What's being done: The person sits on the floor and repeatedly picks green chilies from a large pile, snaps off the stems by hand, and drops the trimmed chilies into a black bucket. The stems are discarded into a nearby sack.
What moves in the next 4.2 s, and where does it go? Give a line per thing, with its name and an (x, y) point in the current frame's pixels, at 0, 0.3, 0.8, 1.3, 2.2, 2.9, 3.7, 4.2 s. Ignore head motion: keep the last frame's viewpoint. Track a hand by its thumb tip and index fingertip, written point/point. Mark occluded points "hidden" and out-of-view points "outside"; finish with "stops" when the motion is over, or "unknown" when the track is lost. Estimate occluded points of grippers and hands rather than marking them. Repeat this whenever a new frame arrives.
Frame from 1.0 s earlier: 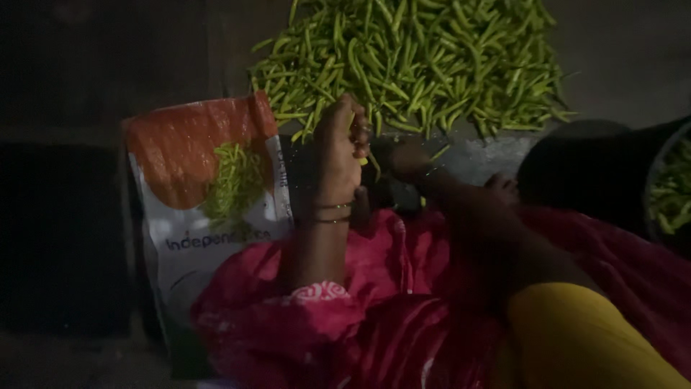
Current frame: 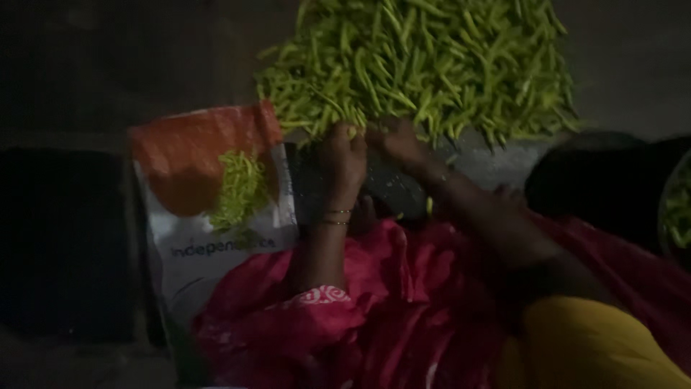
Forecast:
curved green chili: hidden (410, 154) (394, 155) (387, 134) hidden hidden hidden hidden
thin green chili: (451, 161) (451, 161) (451, 161) (451, 161) hidden hidden (417, 123) hidden
left hand: (363, 122)/(353, 121) (343, 124)/(348, 123) (361, 132)/(365, 127) (386, 131)/(384, 131) (384, 122)/(382, 124) (379, 125)/(384, 122) (397, 131)/(401, 141) (367, 109)/(374, 113)
right hand: (369, 133)/(371, 131) (410, 111)/(405, 123) (390, 152)/(387, 149) (394, 120)/(389, 122) (386, 128)/(390, 131) (427, 157)/(434, 152) (413, 108)/(416, 111) (389, 151)/(380, 140)

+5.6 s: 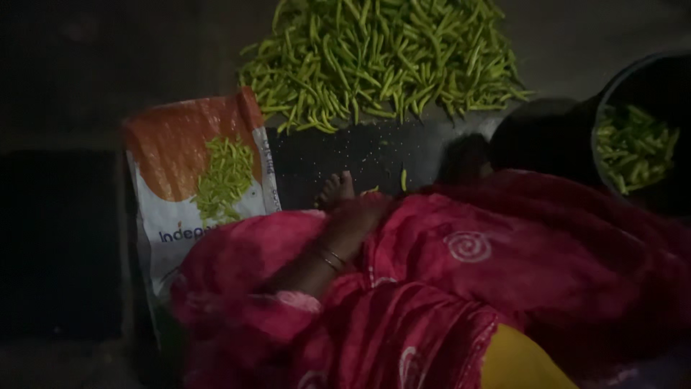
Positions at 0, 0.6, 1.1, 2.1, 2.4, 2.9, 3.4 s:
green chili: hidden hidden hidden hidden hidden (463, 102) (426, 109)
left hand: (359, 176)/(352, 159) (349, 177)/(346, 169) (363, 178)/(360, 176) (392, 100)/(393, 110) (386, 98)/(393, 104) (409, 100)/(414, 106) (419, 118)/(420, 125)
right hand: (426, 151)/(426, 140) (373, 209)/(379, 204) (390, 184)/(398, 186) (399, 105)/(403, 99) (559, 60)/(567, 52) (479, 80)/(458, 83) (432, 95)/(421, 97)

